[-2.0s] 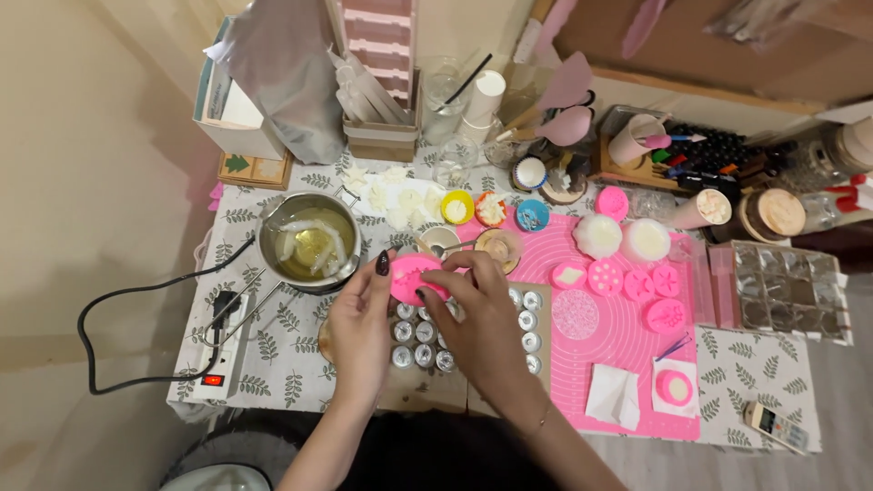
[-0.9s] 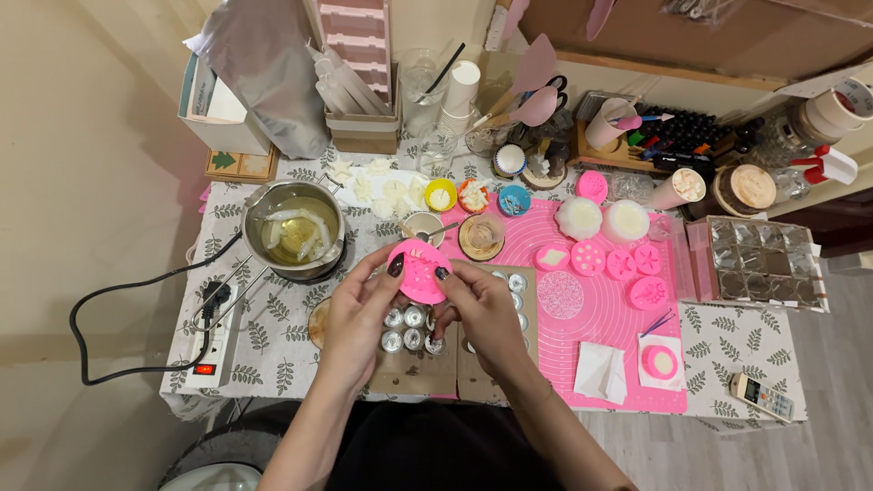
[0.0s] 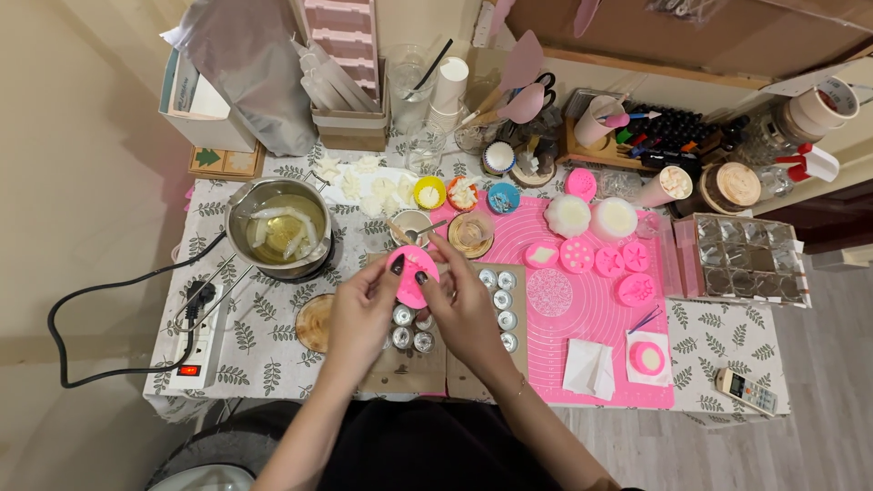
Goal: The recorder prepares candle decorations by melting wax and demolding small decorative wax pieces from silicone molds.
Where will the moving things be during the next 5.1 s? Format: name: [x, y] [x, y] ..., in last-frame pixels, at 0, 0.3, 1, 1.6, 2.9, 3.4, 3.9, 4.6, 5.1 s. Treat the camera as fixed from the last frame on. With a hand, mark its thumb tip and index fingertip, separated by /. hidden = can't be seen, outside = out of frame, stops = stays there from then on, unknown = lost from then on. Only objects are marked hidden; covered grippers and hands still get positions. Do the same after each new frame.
round pink silicone mold: [411, 276] [427, 277] [461, 248] [462, 205] [428, 194] [452, 194] [455, 203] [458, 199] [452, 211]
left hand: [394, 274]/[399, 258] [407, 276]/[409, 256] [445, 241]/[446, 228] [455, 189]/[451, 190] [419, 187]/[413, 186] [442, 187]/[441, 181] [434, 189]/[448, 197] [440, 188]/[448, 197] [437, 204]/[425, 213]
right hand: [422, 281]/[420, 256] [431, 274]/[428, 248] [466, 242]/[459, 229] [467, 196]/[462, 178] [484, 186]/[482, 182] [469, 203]/[461, 183] [472, 207]/[462, 193] [477, 203]/[474, 190] [474, 207]/[472, 201]

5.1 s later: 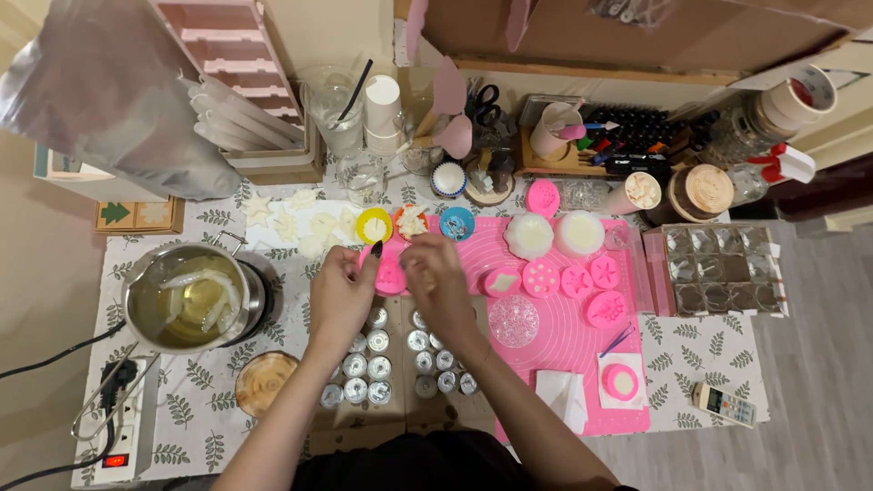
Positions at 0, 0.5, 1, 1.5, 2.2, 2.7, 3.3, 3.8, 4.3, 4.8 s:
round pink silicone mold: [387, 267] [353, 252] [366, 251] [363, 262] [359, 271] [364, 263] [369, 254] stops
left hand: [373, 259]/[361, 266] [336, 246]/[330, 253] [347, 246]/[344, 249] [345, 251]/[353, 254] [348, 259]/[354, 264] [349, 253]/[357, 260] [355, 246]/[356, 245] [353, 252]/[352, 249] [360, 252]/[352, 249] [360, 249]/[349, 246]
right hand: [409, 266]/[407, 258] [422, 221]/[419, 219] [405, 221]/[402, 206] [382, 270]/[375, 249] [370, 280]/[370, 265] [387, 271]/[382, 254] [384, 261]/[379, 245] [373, 269]/[383, 252] [376, 262]/[385, 251] [378, 261]/[384, 254]

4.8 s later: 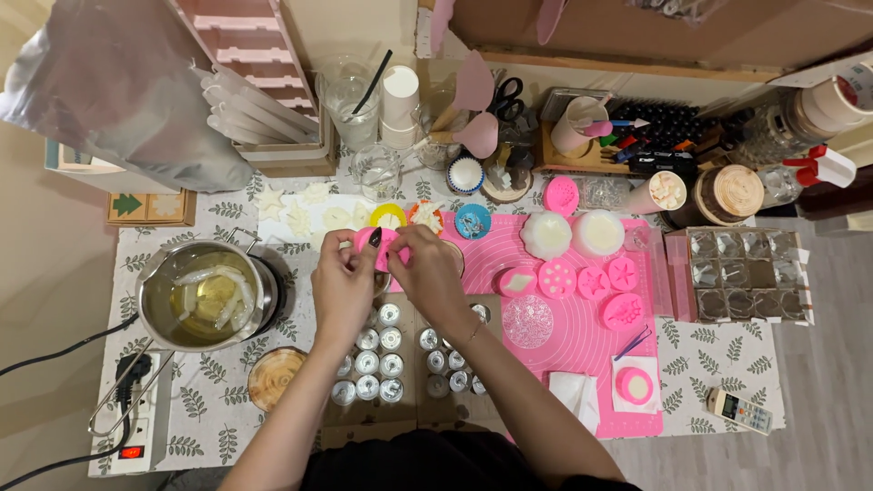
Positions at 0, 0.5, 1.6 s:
round pink silicone mold: [381, 248] [414, 206] [403, 199]
left hand: [371, 243]/[359, 239] [403, 214]/[393, 202] [385, 215]/[382, 207]
right hand: [389, 255]/[395, 248] [462, 217]/[458, 214] [455, 229]/[453, 222]

